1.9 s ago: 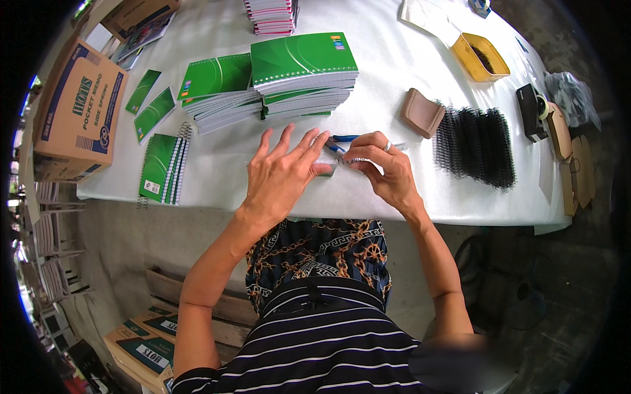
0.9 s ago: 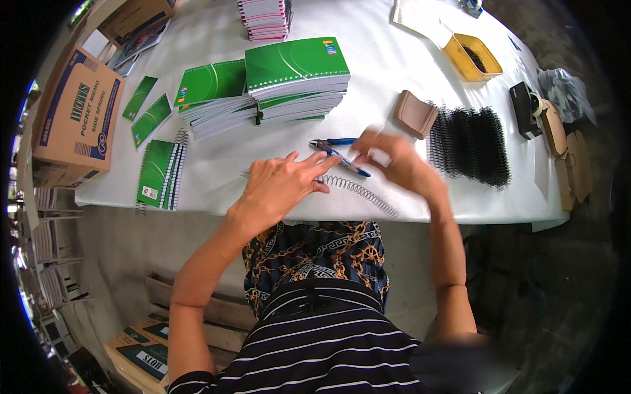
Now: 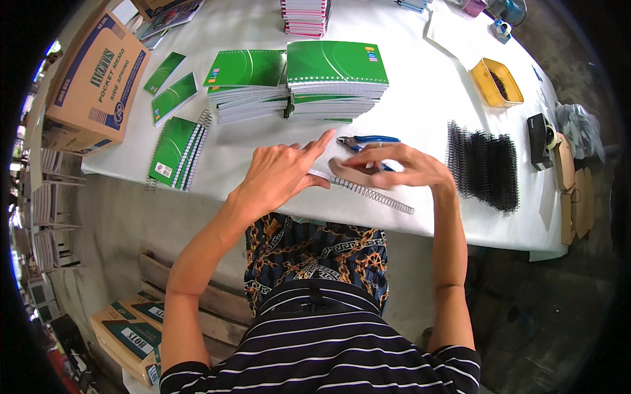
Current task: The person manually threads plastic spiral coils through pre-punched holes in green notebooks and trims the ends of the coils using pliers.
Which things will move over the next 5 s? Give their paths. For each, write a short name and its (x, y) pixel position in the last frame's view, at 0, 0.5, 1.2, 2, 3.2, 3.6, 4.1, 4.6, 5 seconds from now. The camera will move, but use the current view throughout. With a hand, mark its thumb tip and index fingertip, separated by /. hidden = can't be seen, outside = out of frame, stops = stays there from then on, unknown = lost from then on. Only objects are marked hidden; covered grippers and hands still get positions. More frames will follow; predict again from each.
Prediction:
green notebook: (315, 176) (313, 169) (331, 170) (335, 169) (309, 151) (296, 152) (141, 146) (141, 131) (175, 152)
black spiral coil: (373, 194) (362, 188) (350, 168) (340, 160) (317, 149) (304, 156) (150, 141) (126, 140) (158, 162)
brown curved pad tool: (355, 172) (347, 160) (361, 150) (416, 132) (422, 136) stops
blue-handled pliers: (363, 144) (363, 144) (363, 144) (363, 144) (314, 203) (339, 180) (374, 153) stops
left hand: (323, 188)/(333, 129) (323, 180)/(333, 121) (324, 170)/(308, 107) (320, 175)/(327, 145) (309, 178)/(299, 139) (282, 181)/(283, 141) (129, 166)/(132, 140) (122, 100)/(143, 79) (173, 137)/(173, 107)
right hand: (371, 183)/(351, 164) (359, 169)/(348, 151) (393, 145)/(353, 141) (415, 141)/(417, 124) (320, 210)/(318, 183) (353, 183)/(345, 173) (212, 163)/(212, 102) (180, 155)/(164, 142) (212, 170)/(201, 153)

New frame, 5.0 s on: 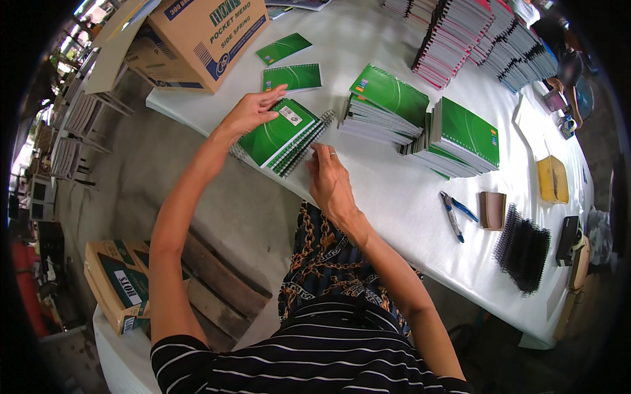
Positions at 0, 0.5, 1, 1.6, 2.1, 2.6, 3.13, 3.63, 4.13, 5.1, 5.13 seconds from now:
green notebook: (389, 96) (386, 90) (396, 190) (423, 217) (424, 223) (422, 218) (423, 218) (412, 240) (415, 229) (406, 217) (404, 214)
black spiral coil: hidden hidden hidden hidden hidden (450, 223) (462, 233) (433, 259) (443, 255) (431, 240) (427, 235)
brown curved pad tool: (492, 210) (492, 210) (492, 210) (492, 210) (492, 210) (492, 210) (492, 210) (488, 206) (466, 234) (436, 215) (439, 215)
left hand: (277, 115)/(285, 86) (307, 107)/(303, 88) (375, 193)/(391, 148) (416, 219)/(440, 194) (419, 226)/(444, 199) (418, 221)/(443, 196) (420, 220)/(445, 194) (414, 248)/(430, 231) (408, 231)/(445, 197) (393, 221)/(429, 179) (394, 219)/(430, 176)
right hand: (311, 167)/(309, 145) (395, 128)/(390, 103) (425, 208)/(451, 179) (438, 220)/(444, 207) (517, 208)/(515, 205) (439, 225)/(444, 215) (442, 225)/(450, 217) (481, 225)/(482, 203) (479, 245)/(463, 216) (448, 232)/(427, 208) (457, 231)/(432, 208)

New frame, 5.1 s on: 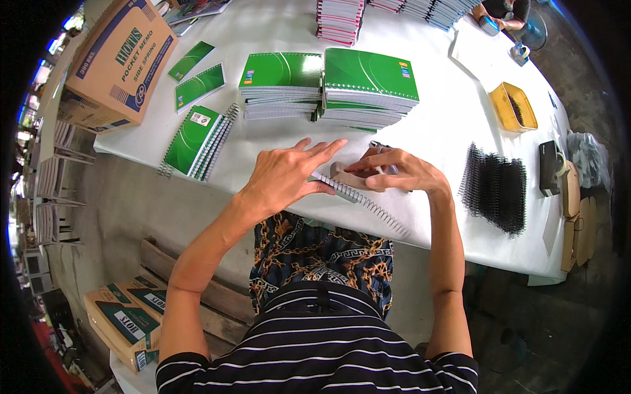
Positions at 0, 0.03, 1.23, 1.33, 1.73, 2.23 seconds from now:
green notebook: (330, 185) (327, 183) (333, 183) (333, 182) (326, 171) (334, 164)
black spiral coil: (367, 203) (359, 199) (338, 171) (335, 172) (334, 166) (337, 160)
brown curved pad tool: (355, 174) (355, 173) (429, 150) (438, 153) stops
blue-handled pliers: (385, 155) (385, 155) (385, 155) (385, 155) (405, 157) (316, 203)
left hand: (323, 194)/(345, 138) (323, 191)/(343, 135) (314, 182)/(325, 145) (314, 182)/(325, 149) (308, 188)/(310, 152) (298, 187)/(316, 149)
right hand: (379, 189)/(356, 170) (388, 186)/(358, 168) (435, 163)/(436, 147) (436, 160)/(437, 144) (395, 175)/(398, 150) (317, 214)/(325, 190)

